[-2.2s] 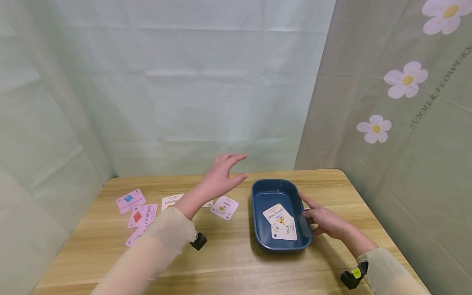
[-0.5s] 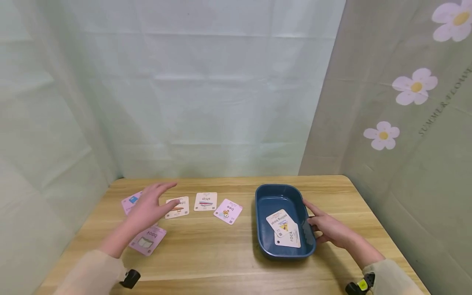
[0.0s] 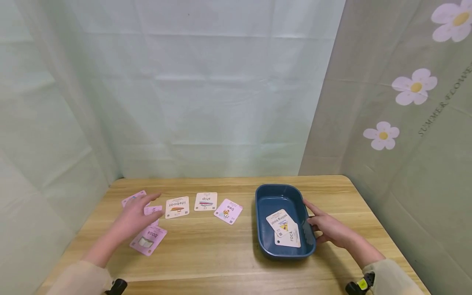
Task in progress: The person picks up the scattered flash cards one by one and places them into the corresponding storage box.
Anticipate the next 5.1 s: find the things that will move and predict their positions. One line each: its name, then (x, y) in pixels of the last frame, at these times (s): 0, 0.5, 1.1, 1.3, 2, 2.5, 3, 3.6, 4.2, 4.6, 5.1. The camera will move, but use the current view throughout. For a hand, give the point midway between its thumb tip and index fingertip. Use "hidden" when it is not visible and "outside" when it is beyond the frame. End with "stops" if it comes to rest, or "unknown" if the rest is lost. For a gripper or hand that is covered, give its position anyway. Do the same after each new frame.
pink 'notebook' flash card with a red notebook picture: (151, 211) (151, 211) (151, 211) (151, 211) (153, 216) (154, 216) (154, 215) (152, 214) (147, 217) (142, 219) (143, 217)
left hand: (154, 204) (143, 216) (143, 220) (144, 221) (150, 218) (150, 218) (151, 217) (149, 216) (139, 207) (136, 206) (135, 202)

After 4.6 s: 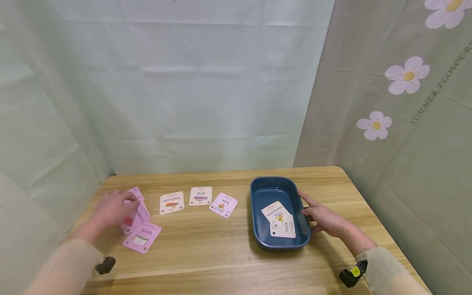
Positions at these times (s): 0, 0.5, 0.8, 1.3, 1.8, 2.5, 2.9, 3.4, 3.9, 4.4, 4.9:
pink 'notebook' flash card with a red notebook picture: (135, 217) (136, 214) (139, 206) (144, 196) (148, 193) (159, 190) (169, 189) (182, 189) (193, 188) (203, 186) (212, 186)
left hand: (129, 203) (128, 199) (129, 192) (130, 185) (134, 182) (146, 179) (155, 178) (168, 179) (180, 178) (188, 177) (198, 176)

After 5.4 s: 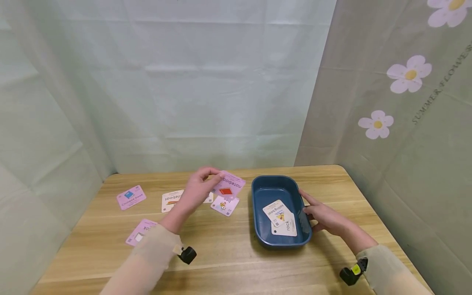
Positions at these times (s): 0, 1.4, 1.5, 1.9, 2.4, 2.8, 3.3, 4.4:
pink 'notebook' flash card with a red notebook picture: (228, 186) (268, 193) (270, 195) (273, 206) (275, 216) (272, 221) (272, 226) (272, 226)
left hand: (216, 176) (259, 182) (261, 184) (268, 195) (272, 209) (272, 214) (273, 206) (272, 199)

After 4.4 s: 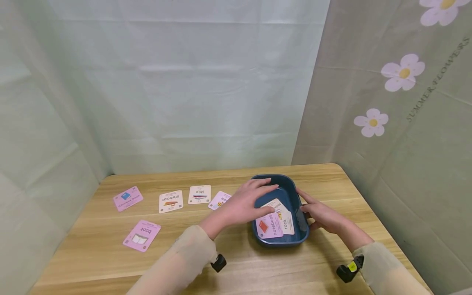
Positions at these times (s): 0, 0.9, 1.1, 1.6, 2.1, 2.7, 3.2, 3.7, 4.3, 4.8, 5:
left hand: (269, 198) (231, 199) (223, 197) (204, 197) (181, 198) (157, 202) (142, 211) (140, 223) stops

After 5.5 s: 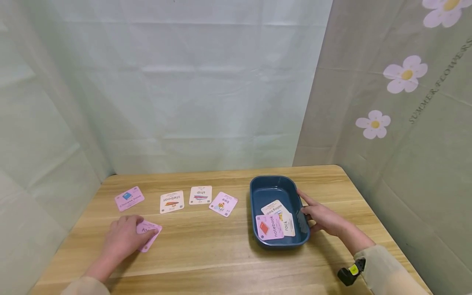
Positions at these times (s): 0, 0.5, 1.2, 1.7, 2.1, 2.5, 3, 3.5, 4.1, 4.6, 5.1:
pink 'book' flash card with an open book picture: (146, 233) (148, 231) (148, 230) (146, 235) (144, 237) (146, 237) (152, 228) (160, 223) (172, 215) (182, 210) (188, 208)
left hand: (140, 226) (140, 227) (140, 225) (132, 221) (133, 220) (135, 219) (139, 213) (146, 208) (157, 201) (166, 196) (172, 194)

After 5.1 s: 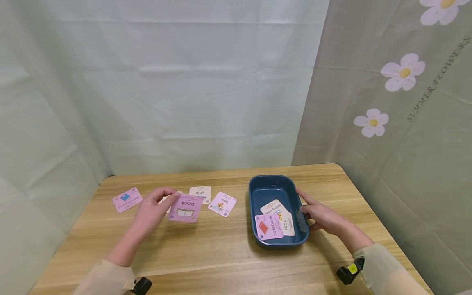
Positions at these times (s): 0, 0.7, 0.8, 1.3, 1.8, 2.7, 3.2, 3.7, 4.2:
pink 'book' flash card with an open book picture: (186, 208) (191, 204) (191, 203) (197, 197) (206, 195) (228, 194) (239, 193) (253, 194) (263, 195)
left hand: (170, 195) (174, 191) (174, 190) (181, 185) (189, 183) (211, 182) (224, 181) (239, 181) (249, 182)

